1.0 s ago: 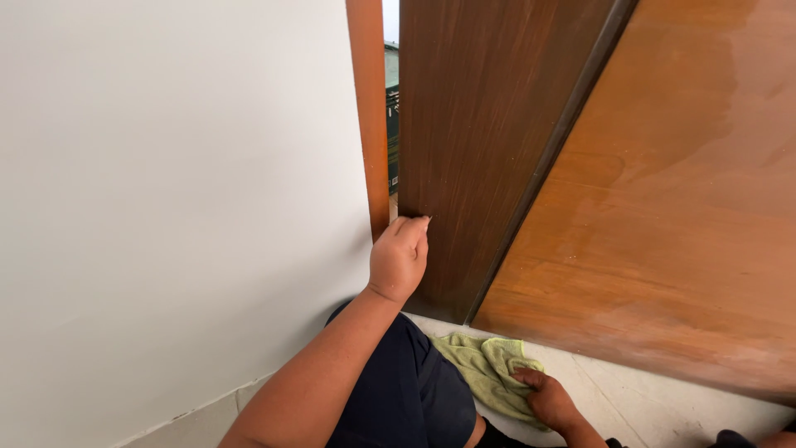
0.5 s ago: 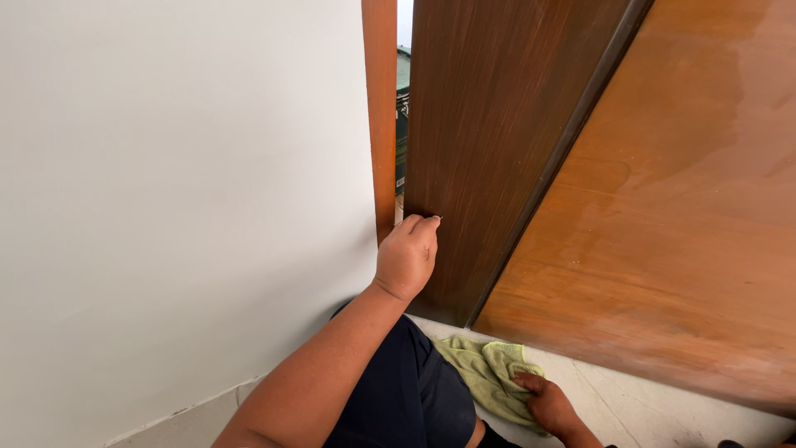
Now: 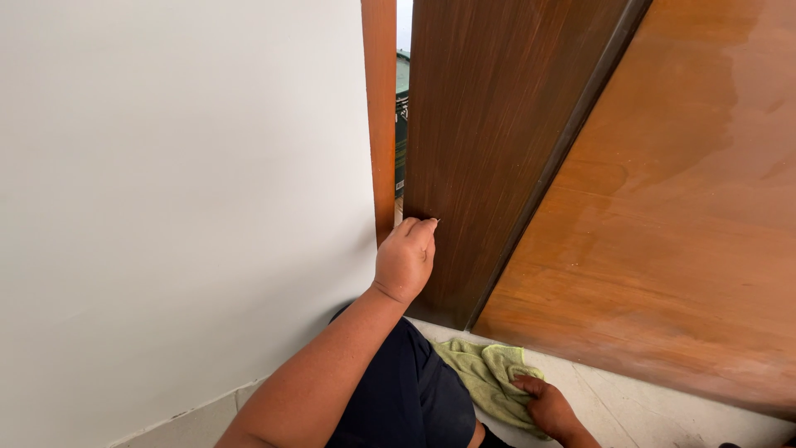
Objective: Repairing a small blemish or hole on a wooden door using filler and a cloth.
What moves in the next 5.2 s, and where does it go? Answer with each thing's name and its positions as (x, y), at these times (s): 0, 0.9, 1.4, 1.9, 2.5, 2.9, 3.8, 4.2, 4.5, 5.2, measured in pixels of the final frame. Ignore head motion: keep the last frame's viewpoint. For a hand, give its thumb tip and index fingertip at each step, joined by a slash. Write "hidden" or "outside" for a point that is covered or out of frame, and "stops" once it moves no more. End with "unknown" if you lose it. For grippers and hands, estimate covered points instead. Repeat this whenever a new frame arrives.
light green cloth: (493, 380) (491, 383) (490, 386) (493, 390) (511, 110) (444, 298) (529, 150) (430, 253) (449, 337) (477, 375)
small thin brown scraper piece: (435, 221) (451, 192) (449, 195) (416, 264) (392, 296) (391, 290) (390, 296) (385, 297) (387, 297) (426, 244)
left hand: (431, 233)/(436, 224) (444, 202)/(448, 192) (443, 202)/(446, 196) (416, 265)/(418, 258) (385, 291)/(385, 284) (385, 287)/(384, 280) (386, 293)/(385, 286) (378, 295)/(376, 288) (383, 292)/(383, 287) (423, 243)/(420, 237)
right hand: (535, 409)/(513, 383) (532, 412)/(511, 389) (530, 416)/(511, 392) (519, 385)/(509, 363) (456, 128)/(461, 102) (431, 303)/(425, 283) (465, 179)/(477, 149) (417, 267)/(412, 251) (450, 356)/(435, 336) (498, 401)/(484, 365)

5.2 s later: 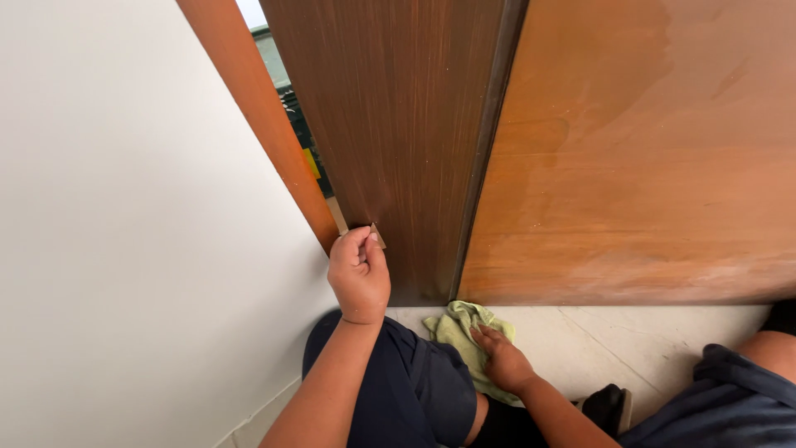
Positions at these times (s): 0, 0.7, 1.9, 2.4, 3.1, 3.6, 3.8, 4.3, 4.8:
light green cloth: (469, 341) (460, 341) (458, 345) (455, 346) (466, 352) (468, 359) stops
small thin brown scraper piece: (378, 236) (408, 236) (522, 227) (514, 228) (505, 221) stops
left hand: (374, 236)/(370, 231) (396, 242)/(400, 234) (516, 234)/(519, 228) (508, 239)/(512, 230) (501, 235)/(503, 229) (503, 231)/(502, 226) stops

